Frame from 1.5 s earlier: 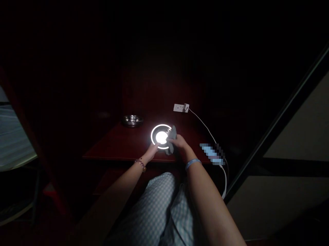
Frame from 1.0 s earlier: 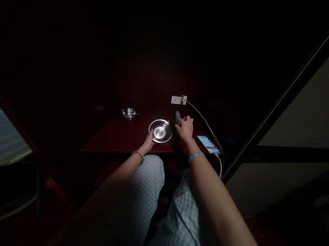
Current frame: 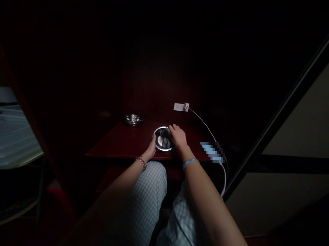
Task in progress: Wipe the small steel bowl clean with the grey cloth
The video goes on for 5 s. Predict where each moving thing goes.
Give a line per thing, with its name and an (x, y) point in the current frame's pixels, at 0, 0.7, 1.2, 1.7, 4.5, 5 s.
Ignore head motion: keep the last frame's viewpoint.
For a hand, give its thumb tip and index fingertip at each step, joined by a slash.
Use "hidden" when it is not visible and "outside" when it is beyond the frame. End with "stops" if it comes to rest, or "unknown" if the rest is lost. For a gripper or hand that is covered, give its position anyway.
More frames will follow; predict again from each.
grey cloth: (166, 137) (157, 138) (163, 147) (160, 138) (171, 137) (167, 144)
right hand: (170, 133)/(168, 128) (159, 140)/(159, 137) (162, 142)/(164, 142) (163, 136)/(161, 132) (165, 133)/(166, 131) (162, 139)/(164, 132)

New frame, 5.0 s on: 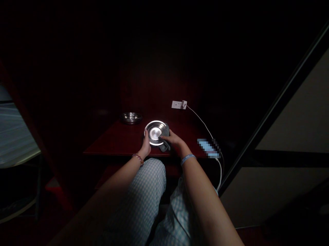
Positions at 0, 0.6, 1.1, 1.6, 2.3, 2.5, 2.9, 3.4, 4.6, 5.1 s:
small steel bowl: (156, 133) (161, 139) (161, 136) (158, 131) (163, 136) (162, 135) (158, 135) stops
grey cloth: (166, 141) (168, 130) (169, 128) (168, 131) (170, 128) (170, 127) (167, 128) stops
left hand: (146, 128)/(153, 127) (159, 134)/(157, 133) (155, 131)/(156, 131) (158, 136)/(158, 134) (160, 140)/(161, 136) (161, 136)/(161, 134) (157, 133)/(156, 133) (158, 136)/(156, 134) stops
right hand: (160, 136)/(162, 129) (167, 136)/(167, 130) (167, 132)/(166, 128) (165, 130)/(164, 126) (171, 132)/(170, 127) (170, 131)/(169, 127) (166, 132)/(166, 128) (167, 133)/(167, 129) stops

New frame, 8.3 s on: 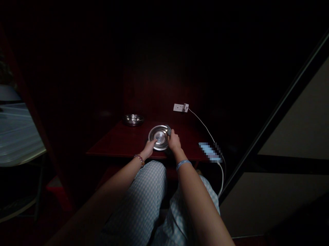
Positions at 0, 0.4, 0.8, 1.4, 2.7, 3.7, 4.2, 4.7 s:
grey cloth: (169, 131) (169, 132) (169, 133) (169, 133) (165, 140) (165, 140) (168, 137) (173, 136)

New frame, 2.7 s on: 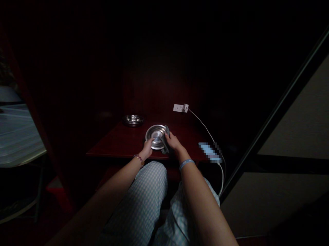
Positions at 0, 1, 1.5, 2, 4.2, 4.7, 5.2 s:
small steel bowl: (156, 137) (159, 134) (160, 135) (164, 139) (165, 138) (167, 142) (165, 135)
grey cloth: (166, 140) (165, 140) (168, 138) (173, 136) (172, 139) (176, 141) (173, 138)
left hand: (155, 138)/(155, 136) (159, 136)/(158, 135) (159, 141)/(158, 137) (162, 144)/(161, 138) (162, 142)/(161, 139) (163, 142)/(162, 143) (164, 141)/(160, 133)
right hand: (165, 133)/(164, 134) (165, 136)/(165, 133) (167, 136)/(167, 132) (171, 138)/(171, 133) (173, 138)/(174, 135) stops

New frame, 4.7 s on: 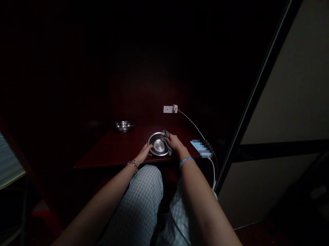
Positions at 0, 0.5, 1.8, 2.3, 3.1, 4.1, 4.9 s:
small steel bowl: (159, 144) (155, 137) (154, 139) stops
grey cloth: (167, 141) (164, 139) hidden (167, 131) (156, 138) (156, 144) (154, 139)
left hand: (155, 145)/(154, 145) (155, 143)/(151, 135) (150, 140)/(148, 136) (149, 139)/(148, 135) (150, 139)/(151, 136) stops

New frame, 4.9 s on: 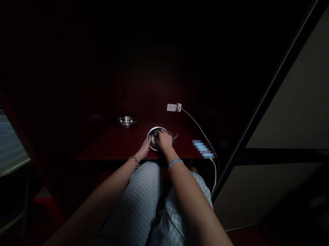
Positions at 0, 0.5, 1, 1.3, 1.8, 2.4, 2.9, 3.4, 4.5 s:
grey cloth: (156, 136) (156, 143) (165, 133) (172, 128) (183, 122) (167, 131) (163, 133) (162, 136) (162, 137)
left hand: (152, 135)/(154, 134) (151, 134)/(152, 133) (147, 133)/(150, 132) stops
right hand: (159, 136)/(157, 134) (154, 143)/(153, 141) unknown

